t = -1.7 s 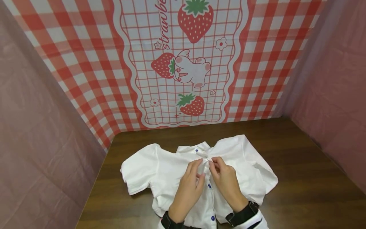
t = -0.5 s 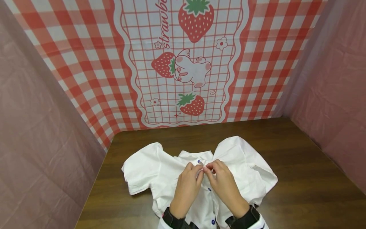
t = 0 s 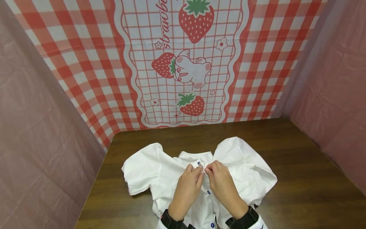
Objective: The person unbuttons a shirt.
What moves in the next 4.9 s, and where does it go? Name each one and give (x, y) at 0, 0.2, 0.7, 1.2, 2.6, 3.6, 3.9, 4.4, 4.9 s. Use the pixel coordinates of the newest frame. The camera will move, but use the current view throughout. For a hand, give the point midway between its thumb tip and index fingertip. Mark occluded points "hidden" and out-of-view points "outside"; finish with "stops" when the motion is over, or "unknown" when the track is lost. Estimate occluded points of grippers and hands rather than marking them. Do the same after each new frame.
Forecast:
white short-sleeved shirt with blue buttons: (207, 197) (207, 197) (206, 198) (206, 199) (203, 205) (203, 197) stops
left hand: (206, 172) (206, 173) (206, 175) (204, 175) (201, 195) (198, 181) (202, 170) (206, 166) (206, 170)
right hand: (209, 168) (210, 169) (210, 170) (214, 170) (204, 182) (209, 171) (210, 167) (209, 169) (209, 172)

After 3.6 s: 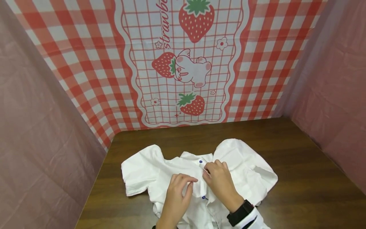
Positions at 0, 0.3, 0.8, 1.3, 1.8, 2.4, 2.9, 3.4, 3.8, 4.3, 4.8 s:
left hand: (198, 181) (203, 170) (206, 166) (206, 170) (206, 172) (207, 173) (206, 175) (203, 183) (203, 189) (202, 193) (200, 186)
right hand: (209, 171) (210, 167) (210, 169) (210, 171) (209, 170) (210, 170) (215, 170) (222, 181) (209, 178) (209, 179) (212, 175)

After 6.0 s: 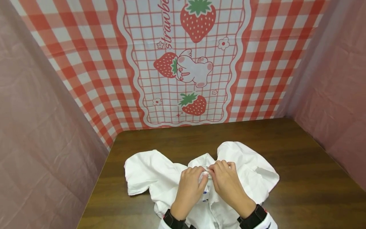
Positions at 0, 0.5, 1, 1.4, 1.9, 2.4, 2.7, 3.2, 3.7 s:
white short-sleeved shirt with blue buttons: (209, 200) (210, 199) (210, 200) (210, 200) (211, 201) (211, 203) (209, 200) (208, 198) (207, 193)
left hand: (208, 173) (207, 174) (207, 177) (209, 178) (213, 178) (207, 189) (193, 179) (186, 184) (184, 168)
right hand: (214, 168) (214, 169) (214, 170) (214, 170) (215, 172) (217, 184) (219, 167) (213, 166) (218, 152)

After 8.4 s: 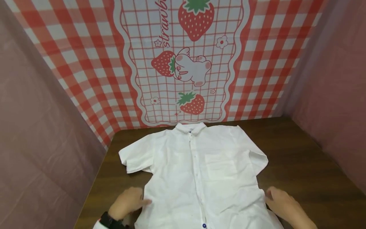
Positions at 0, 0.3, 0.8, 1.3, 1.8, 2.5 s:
left hand: (153, 192) (161, 158) (157, 155) (150, 155) (169, 173) unknown
right hand: (264, 190) (249, 159) (251, 155) (258, 157) (238, 166) unknown

